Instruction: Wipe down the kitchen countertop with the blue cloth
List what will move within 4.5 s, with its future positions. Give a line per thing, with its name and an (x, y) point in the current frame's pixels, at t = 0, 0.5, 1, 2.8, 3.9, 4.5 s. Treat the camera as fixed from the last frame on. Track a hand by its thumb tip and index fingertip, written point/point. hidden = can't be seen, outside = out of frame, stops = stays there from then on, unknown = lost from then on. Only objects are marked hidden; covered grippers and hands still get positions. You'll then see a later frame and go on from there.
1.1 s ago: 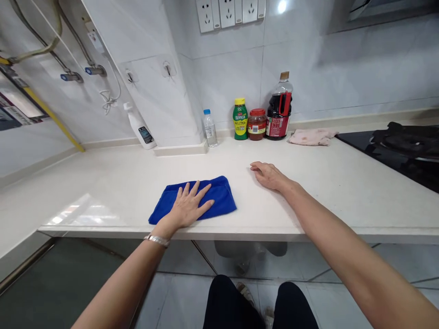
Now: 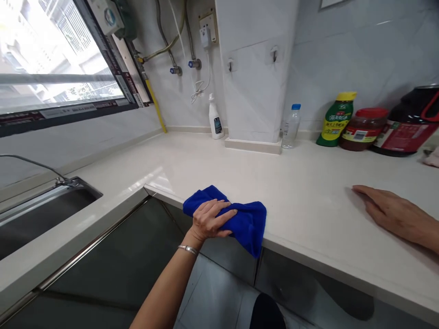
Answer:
blue cloth: (226, 218) (187, 198) (166, 186) (327, 183) (335, 186) (344, 187)
left hand: (230, 234)/(235, 211) (186, 203)/(191, 191) (161, 188)/(169, 184) (352, 185)/(344, 173) unknown
right hand: (365, 206)/(351, 188) (364, 206)/(346, 193) (360, 201)/(342, 193) (384, 185)/(368, 180) (331, 176)/(322, 170) (333, 186)/(323, 176)

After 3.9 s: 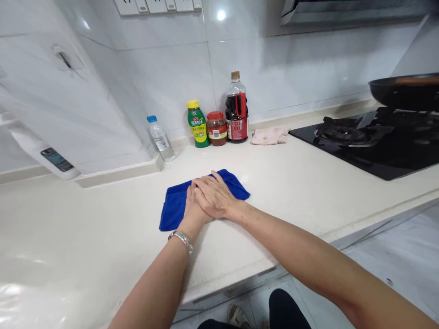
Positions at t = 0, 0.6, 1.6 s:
blue cloth: (203, 198) (210, 195) (236, 198)
right hand: (194, 192)/(191, 187) (199, 200)/(195, 190) (224, 212)/(225, 191)

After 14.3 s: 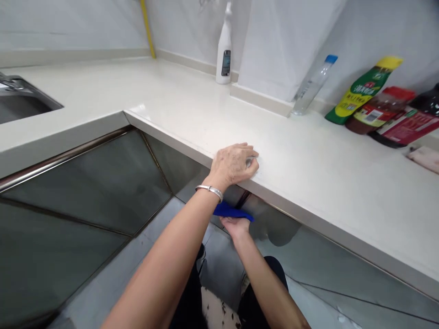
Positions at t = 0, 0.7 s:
blue cloth: (232, 213) (210, 251)
left hand: (252, 161)/(259, 157) (200, 259)/(223, 243)
right hand: (238, 203)/(226, 200) (218, 263)/(207, 252)

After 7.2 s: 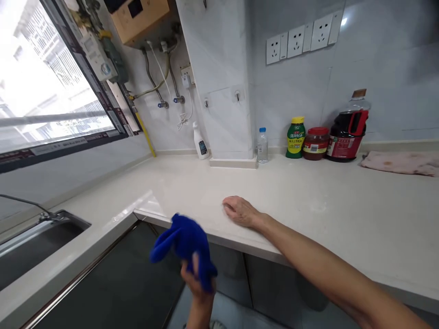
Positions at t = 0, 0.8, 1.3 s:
blue cloth: hidden (198, 195) (217, 195)
right hand: (228, 208)/(223, 209) (258, 204)/(251, 201) (285, 198)/(279, 197)

